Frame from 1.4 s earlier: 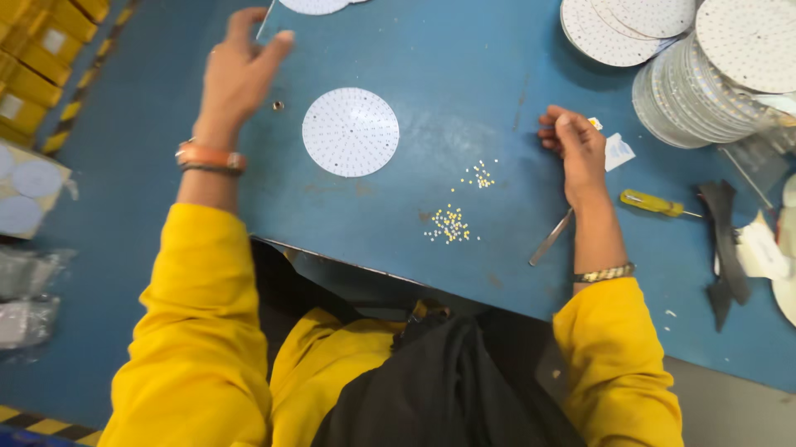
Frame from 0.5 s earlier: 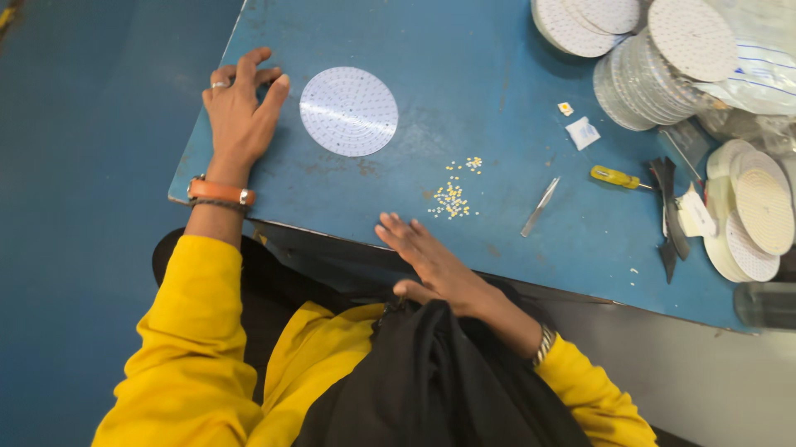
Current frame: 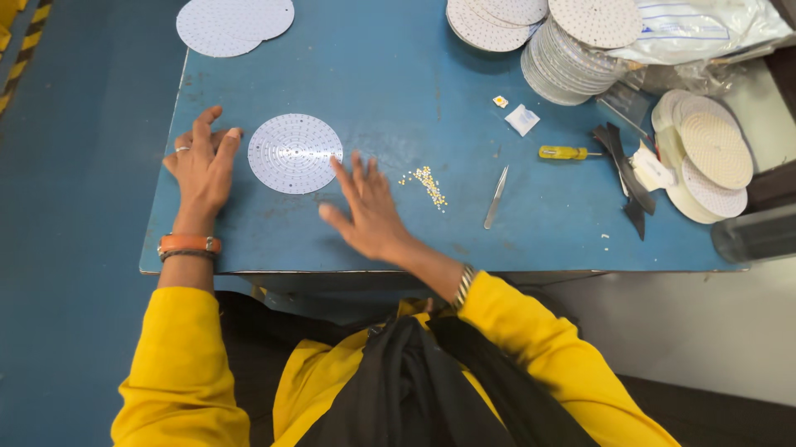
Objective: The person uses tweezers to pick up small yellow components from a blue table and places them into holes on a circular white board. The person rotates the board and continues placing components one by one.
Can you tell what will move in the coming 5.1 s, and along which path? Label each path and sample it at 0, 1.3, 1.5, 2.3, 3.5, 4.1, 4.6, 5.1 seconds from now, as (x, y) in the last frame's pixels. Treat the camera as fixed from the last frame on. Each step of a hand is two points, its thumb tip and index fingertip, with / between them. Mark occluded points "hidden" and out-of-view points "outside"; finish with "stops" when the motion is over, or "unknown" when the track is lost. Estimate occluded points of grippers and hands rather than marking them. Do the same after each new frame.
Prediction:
round white LED circuit board: (295, 154) (324, 176) (324, 189) (331, 211) (351, 222) stops
metal tweezers: (496, 197) (496, 197) (496, 197) (496, 197) (496, 197) (496, 197) (507, 227) (325, 120)
left hand: (236, 137)/(220, 113) (290, 75)/(317, 105) (300, 81)/(326, 114) (313, 104)/(341, 134) (337, 107)/(359, 127) (354, 120)/(364, 126) (353, 124)/(361, 124) (346, 123)/(355, 118)
right hand: (329, 211)/(341, 160) (463, 108)/(435, 110) (445, 118)/(416, 130) (445, 205)/(405, 221) (486, 200)/(462, 206) (534, 195)/(520, 162) (543, 228)/(541, 216) (366, 145)/(366, 145)

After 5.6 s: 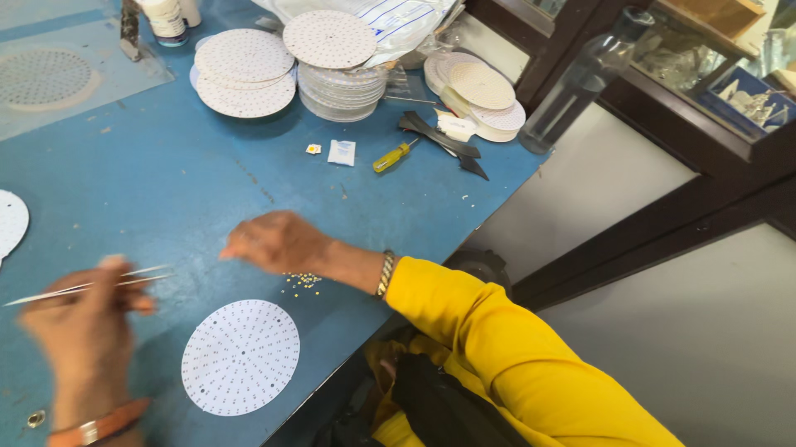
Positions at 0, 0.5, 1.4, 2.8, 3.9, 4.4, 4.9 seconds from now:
round white LED circuit board: (240, 358) (240, 358) (240, 358) (219, 367) (228, 361) stops
metal tweezers: (87, 287) (119, 278) (213, 251) (336, 227) (407, 287) (397, 299) (398, 296)
left hand: (118, 263)/(128, 274) (147, 253)/(154, 268) (174, 271)/(170, 223) (126, 294)/(170, 280) (152, 283)/(182, 275) (159, 282)/(181, 275) (162, 283)/(180, 282)
right hand: (228, 249)/(233, 243) (183, 276)/(200, 264) (206, 268)/(191, 251) (286, 244)/(273, 259) (340, 301)/(342, 294) (335, 312)/(334, 299) (333, 309)/(334, 297)

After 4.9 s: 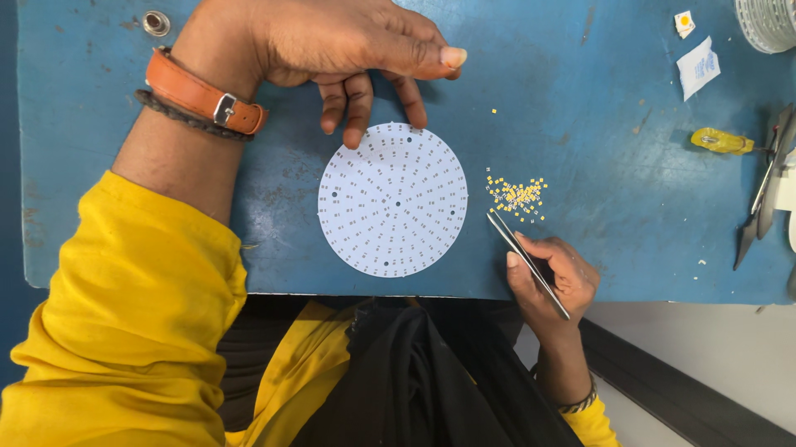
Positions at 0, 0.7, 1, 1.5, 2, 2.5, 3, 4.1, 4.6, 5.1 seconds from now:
round white LED circuit board: (393, 200) (369, 212) (370, 212) (384, 214) (386, 216) (386, 214) (378, 215) (387, 214) (387, 216) (377, 211)
metal tweezers: (529, 264) (445, 271) (442, 273) (550, 227) (545, 226) (516, 247) (424, 248) (531, 228) (530, 227) (448, 277)
left hand: (451, 66)/(427, 64) (455, 92)/(453, 78) (452, 94)/(452, 79) (466, 93)/(451, 89) (463, 99)/(455, 95) (466, 100)/(450, 92) (454, 100)/(442, 86) (456, 114)/(452, 97) (454, 118)/(447, 99) (451, 108)/(439, 93)
right hand: (510, 250)/(522, 238) (426, 257)/(435, 248) (420, 255)/(427, 245) (533, 208)/(540, 200) (521, 210)/(533, 196) (498, 227)/(504, 219) (398, 236)/(410, 226) (508, 211)/(520, 199) (511, 213)/(519, 200) (425, 264)/(437, 254)

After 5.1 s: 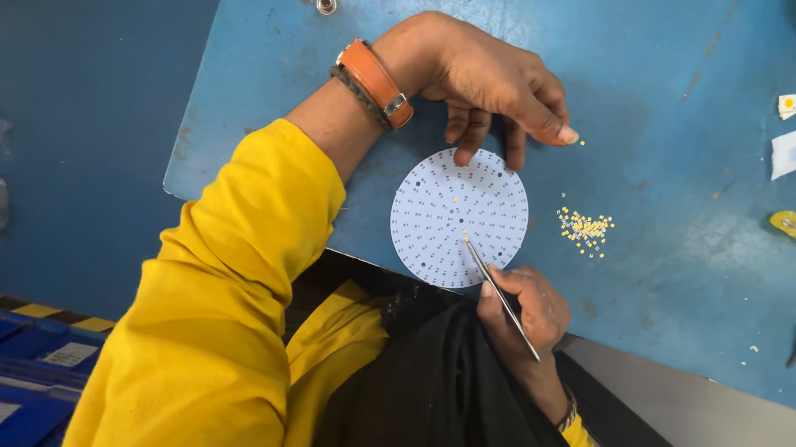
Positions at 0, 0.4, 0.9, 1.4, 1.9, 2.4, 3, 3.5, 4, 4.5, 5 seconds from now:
metal tweezers: (502, 299) (501, 303) (594, 277) (589, 269) (594, 273) (584, 272) (533, 273) (499, 243) (521, 249) (626, 261) (556, 265)
left hand: (568, 143)/(545, 127) (566, 143)/(545, 122) (571, 143)/(555, 126) (576, 143)/(552, 122) (566, 141)/(556, 123) (567, 142)/(556, 126) (574, 143)/(556, 129) (565, 143)/(553, 129) (580, 142)/(560, 130) (584, 154)/(568, 139) (589, 157)/(564, 149)
right hand: (483, 281)/(497, 274) (486, 281)/(498, 276) (581, 254)/(592, 248) (572, 250)/(584, 241) (579, 251)/(588, 243) (566, 253)/(579, 241) (512, 258)/(523, 249) (475, 230)/(488, 219) (500, 239)/(515, 225) (608, 242)/(618, 234) (539, 249)/(546, 241)

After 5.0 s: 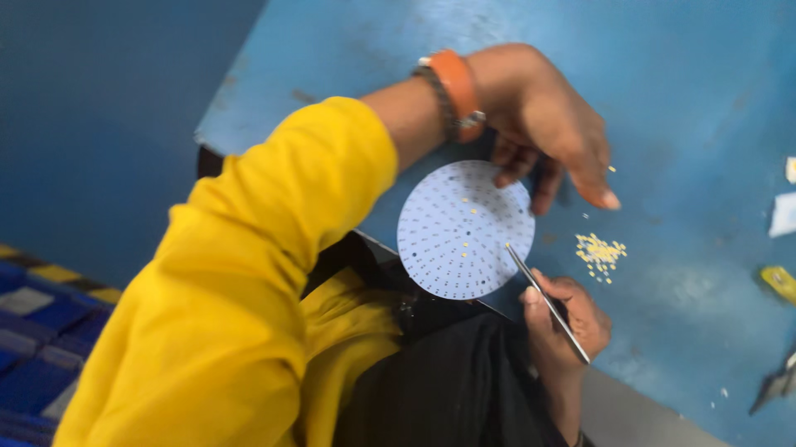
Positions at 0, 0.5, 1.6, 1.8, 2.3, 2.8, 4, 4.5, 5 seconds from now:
round white LED circuit board: (466, 230) (449, 234) stops
metal tweezers: (549, 304) (481, 304) (513, 285) (521, 278) (670, 424) (698, 397) (681, 315) (684, 340) (634, 298)
left hand: (610, 211)/(577, 196) (588, 206)/(563, 177) (620, 175)/(573, 161) (633, 151)/(607, 139) (221, 333)/(175, 123) outside/(359, 359) outside outside outside
right hand: (535, 286)/(542, 279) (469, 282)/(482, 281) (501, 270)/(505, 262) (512, 262)/(514, 252) (652, 425)/(672, 375) (709, 384)/(724, 366) (673, 305)/(716, 304) (695, 333)/(724, 318) (631, 276)/(665, 266)

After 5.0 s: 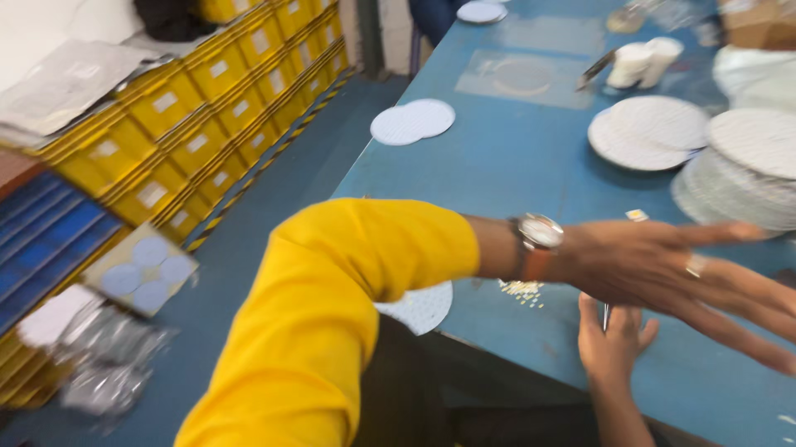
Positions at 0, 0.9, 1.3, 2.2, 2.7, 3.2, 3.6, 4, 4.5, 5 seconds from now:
round white LED circuit board: (417, 305) (417, 305) (417, 305) (417, 305) (416, 306) (429, 262) stops
metal tweezers: (606, 317) (596, 319) (591, 317) (603, 337) (606, 330) (608, 335) (600, 339) (635, 366) (665, 386) (658, 366)
left hand: (675, 260)/(742, 342) (569, 299)/(620, 384) (669, 208)/(747, 277) (393, 410)/(415, 406) (385, 358)/(410, 358) (405, 280)/(430, 302) (414, 252)/(445, 288) (422, 152)/(435, 168) (435, 176)/(444, 187) (449, 196)/(468, 214)
right hand: (582, 296)/(607, 281) (568, 304)/(589, 295) (565, 314)/(583, 287) (577, 331)/(594, 305) (581, 325)/(597, 302) (582, 329)/(595, 304) (580, 332)/(592, 308) (610, 341)/(617, 342) (655, 372)/(650, 373) (674, 370)/(659, 359)

